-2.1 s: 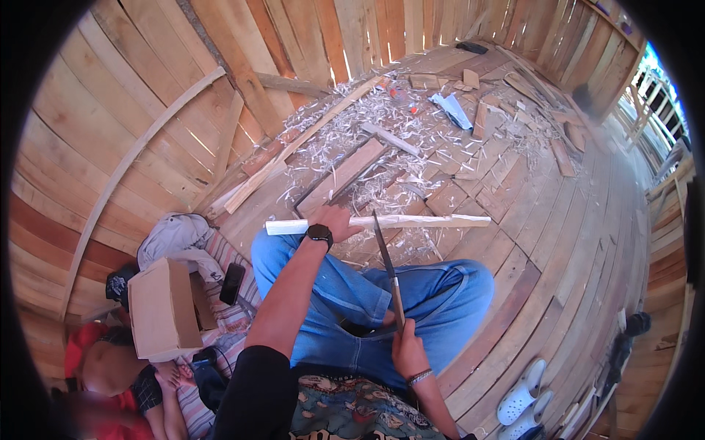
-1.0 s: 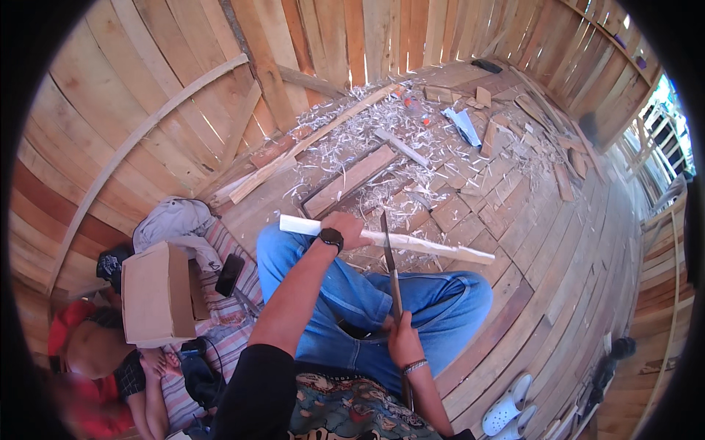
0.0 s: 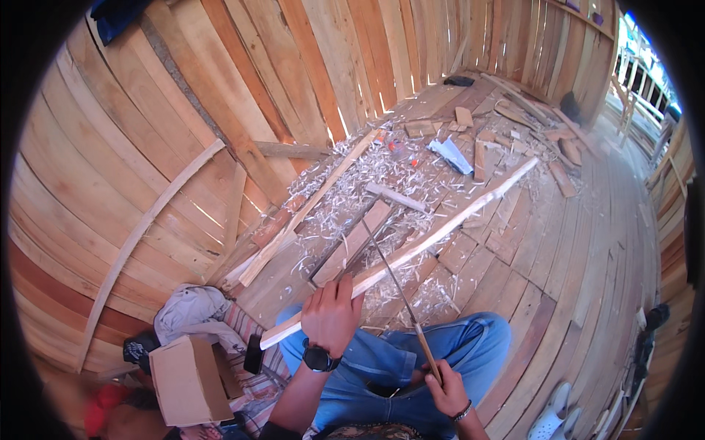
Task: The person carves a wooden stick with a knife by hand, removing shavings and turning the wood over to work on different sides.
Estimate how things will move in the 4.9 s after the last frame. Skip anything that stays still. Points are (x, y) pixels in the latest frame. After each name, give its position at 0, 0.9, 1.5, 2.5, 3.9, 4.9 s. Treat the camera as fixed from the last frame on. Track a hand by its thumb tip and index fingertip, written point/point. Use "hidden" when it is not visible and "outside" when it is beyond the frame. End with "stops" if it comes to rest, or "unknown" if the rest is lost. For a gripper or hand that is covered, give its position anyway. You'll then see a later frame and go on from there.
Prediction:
pale carved wooden stick: (410, 252) (401, 258) (378, 284) (395, 290) (384, 282) (388, 284)
long knife with wooden handle: (416, 324) (427, 307) (401, 316) (405, 312) (407, 326) (409, 326)
left hand: (357, 297)/(348, 282) (374, 288)/(357, 283) (368, 296)/(350, 295) (381, 300)/(363, 297) (368, 295)/(351, 292) (376, 294)/(357, 291)
right hand: (427, 377)/(430, 366) (442, 360)/(448, 347) (416, 364)/(424, 359) (420, 363)/(427, 355) (420, 375)/(426, 366) (422, 376)/(430, 366)

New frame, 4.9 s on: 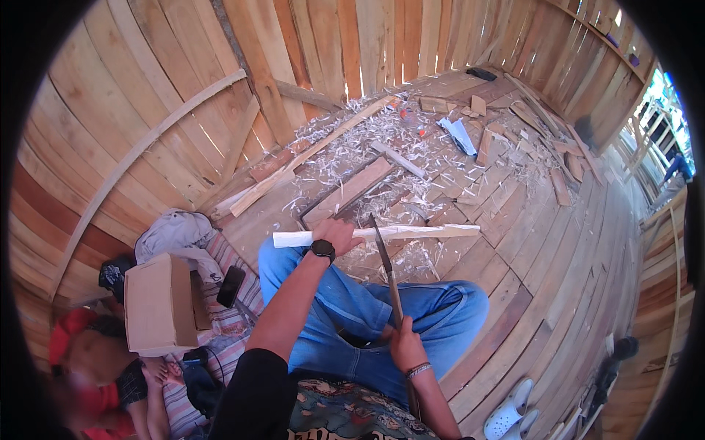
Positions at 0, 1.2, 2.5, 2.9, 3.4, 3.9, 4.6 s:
pale carved wooden stick: (377, 233) (372, 227) (378, 231) (391, 249) (417, 236) (391, 125) (433, 188)
long knife with wooden handle: (391, 277) (386, 256) (383, 245) (398, 281) (416, 309) (525, 293) (473, 278)
left hand: (364, 240)/(346, 235) (361, 236)/(345, 231) (367, 240)/(350, 236) (376, 253)/(359, 244) (383, 242)/(366, 232) (351, 170)/(334, 181) (368, 222)/(344, 217)
right hand: (395, 331)/(404, 322) (394, 303)/(402, 293) (389, 288)/(395, 280) (398, 328)/(407, 322) (414, 377)/(429, 365) (489, 349)/(506, 341) (517, 283)/(545, 271)

